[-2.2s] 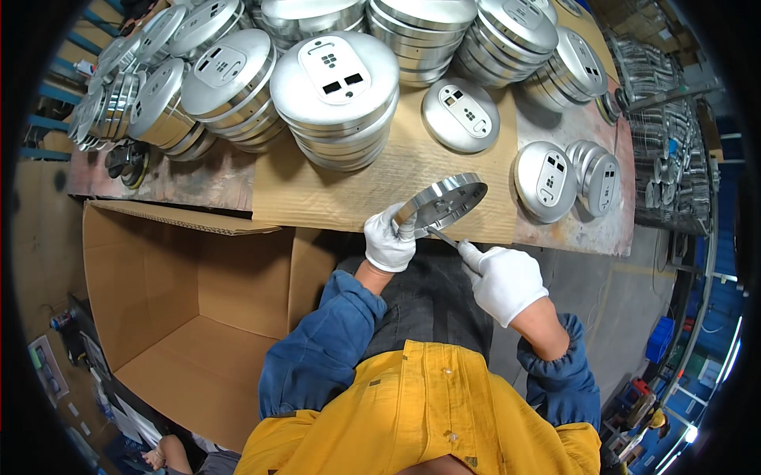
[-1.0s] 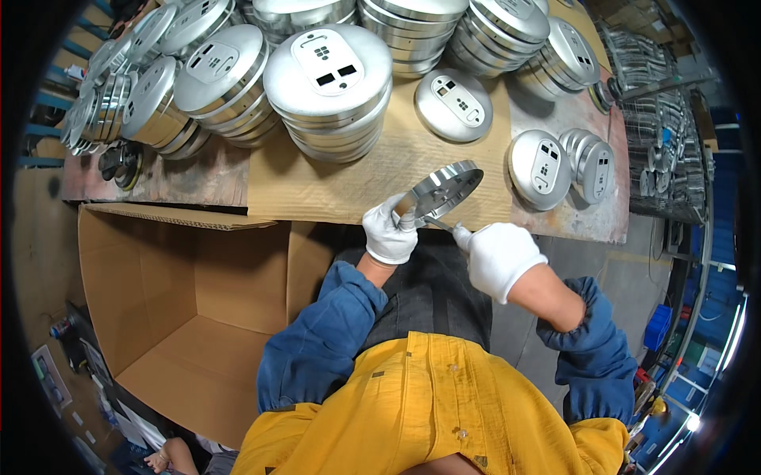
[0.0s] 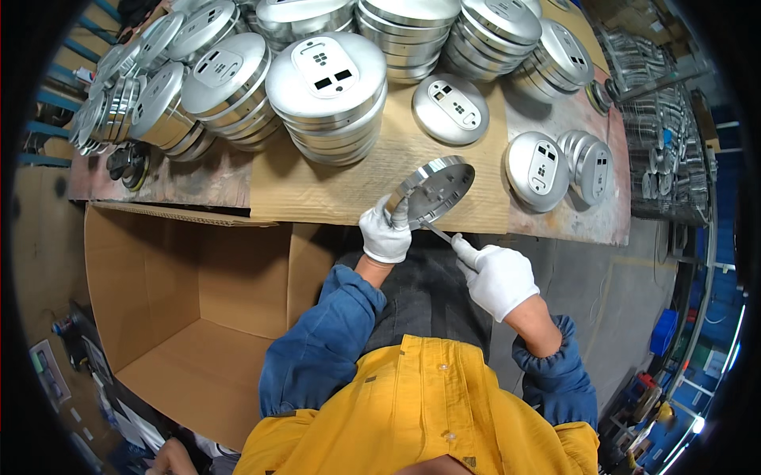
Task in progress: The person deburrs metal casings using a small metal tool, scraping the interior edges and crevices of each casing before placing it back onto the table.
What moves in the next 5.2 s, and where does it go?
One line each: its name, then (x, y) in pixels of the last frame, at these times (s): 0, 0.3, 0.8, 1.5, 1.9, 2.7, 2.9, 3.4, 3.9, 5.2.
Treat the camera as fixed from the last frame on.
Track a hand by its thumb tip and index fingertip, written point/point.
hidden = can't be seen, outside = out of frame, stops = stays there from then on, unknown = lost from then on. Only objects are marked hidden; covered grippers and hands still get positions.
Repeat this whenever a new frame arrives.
round silver metal casing: (432, 192) (432, 195) (435, 196) (434, 190) (430, 186) (435, 195) (433, 191) (430, 192) (417, 183) (423, 188)
small metal deburring tool: (449, 240) (444, 237) (441, 237) (492, 203) (503, 181) (447, 236) (447, 232) (443, 225) (436, 237) (440, 233)
left hand: (408, 198)/(395, 195) (408, 203)/(396, 195) (411, 204)/(399, 197) (405, 199)/(404, 193) (418, 178)/(410, 180) (419, 202)/(406, 193) (420, 200)/(406, 191) (416, 198)/(401, 193) (396, 177)/(381, 180) (405, 187)/(391, 189)
right hand: (464, 264)/(458, 243) (463, 260)/(455, 240) (464, 265)/(452, 235) (460, 218)/(489, 195) (486, 193)/(507, 166) (463, 256)/(458, 239) (465, 253)/(459, 236) (466, 249)/(465, 247) (449, 269)/(443, 238) (460, 258)/(452, 237)

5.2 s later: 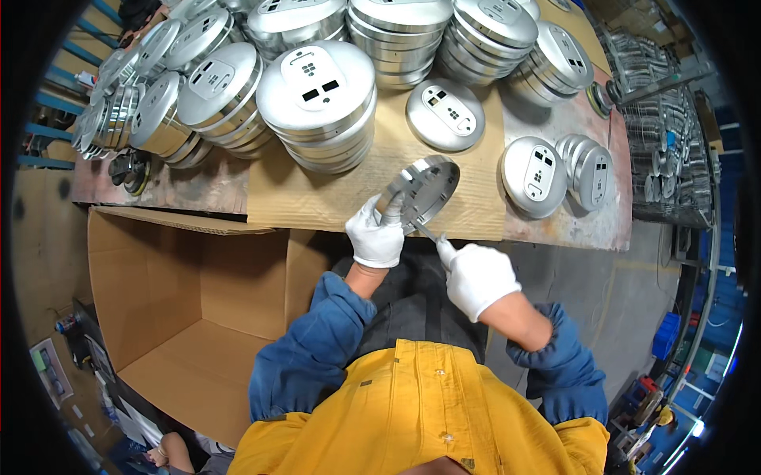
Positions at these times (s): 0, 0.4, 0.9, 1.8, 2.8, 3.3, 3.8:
round silver metal casing: (420, 195) (412, 192) (420, 200) (417, 196) (381, 186) (367, 167) (397, 199)
small metal deburring tool: (436, 240) (442, 243) (437, 241) (428, 245) (411, 238) (439, 215) (457, 196)
left hand: (402, 194)/(388, 195) (392, 192)/(380, 190) (401, 202)/(391, 198) (397, 194)/(385, 194) (368, 186)/(357, 195) (358, 177)/(353, 168) (378, 198)/(382, 181)
right hand: (455, 265)/(449, 243) (454, 266)/(448, 243) (454, 261)/(448, 244) (447, 280)/(437, 247) (426, 275)/(425, 251) (424, 231)/(446, 214) (443, 207)/(454, 201)

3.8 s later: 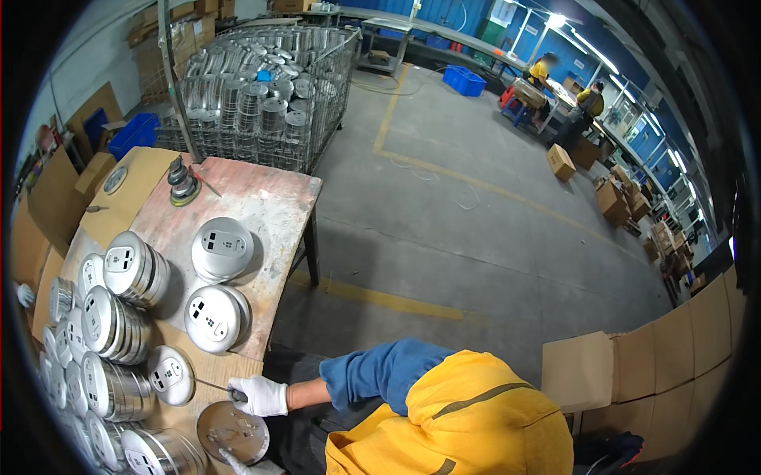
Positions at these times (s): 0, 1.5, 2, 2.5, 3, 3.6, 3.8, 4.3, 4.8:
round silver metal casing: (232, 432) (221, 430) (221, 424) (223, 420) (224, 420) (224, 426) (222, 434) (222, 431) (219, 422)
small metal deburring tool: (228, 391) (254, 421) (256, 414) (259, 417) (251, 421) (251, 412) (264, 422) (255, 412) (252, 422)
left hand: (227, 449)/(219, 438) (217, 442)/(219, 445) (219, 435)/(217, 437) (225, 430)/(224, 436) (228, 430)/(222, 435) (225, 439)/(228, 444) (220, 447)/(221, 446) (217, 443)/(222, 443) (220, 437)/(220, 438)
right hand: (236, 404)/(233, 393) (273, 426)/(253, 418) (280, 412)/(255, 411) (278, 411)/(261, 412) (270, 412)/(254, 414) (274, 411)/(252, 412) (284, 413)/(263, 419) (277, 407)/(257, 411) (271, 413)/(256, 416)

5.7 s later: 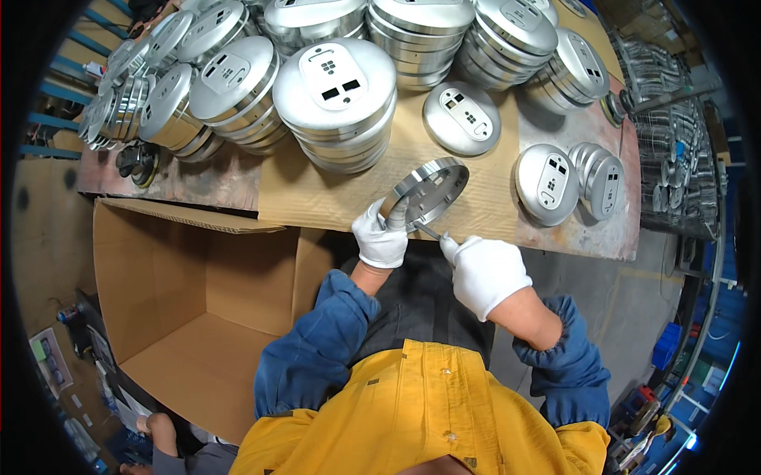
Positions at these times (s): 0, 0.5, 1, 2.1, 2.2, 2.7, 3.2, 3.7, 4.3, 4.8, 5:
round silver metal casing: (427, 195) (417, 185) (438, 205) (439, 190) (441, 191) (429, 188) (419, 195) (427, 185) (425, 188) (432, 194) (428, 190)
small metal deburring tool: (440, 239) (437, 245) (503, 208) (460, 231) (458, 229) (455, 235) (460, 239) (452, 236) (456, 236) (450, 233) (447, 232)
left hand: (406, 199)/(395, 198) (396, 189)/(386, 189) (422, 202)/(421, 195) (426, 188)/(411, 189) (427, 188)/(413, 188) (411, 183)/(404, 176) (402, 191)/(395, 185) (412, 189)/(403, 179) (405, 182)/(395, 175) (413, 197)/(400, 188) (410, 192)/(394, 188)
right hand: (461, 265)/(451, 241) (442, 268)/(446, 240) (473, 216)/(486, 210) (479, 253)/(473, 237) (479, 250)/(472, 236) (472, 266)/(463, 241) (478, 266)/(466, 240) (477, 266)/(462, 237) (480, 267)/(465, 238) (472, 261)/(462, 235) (465, 262)/(455, 235)

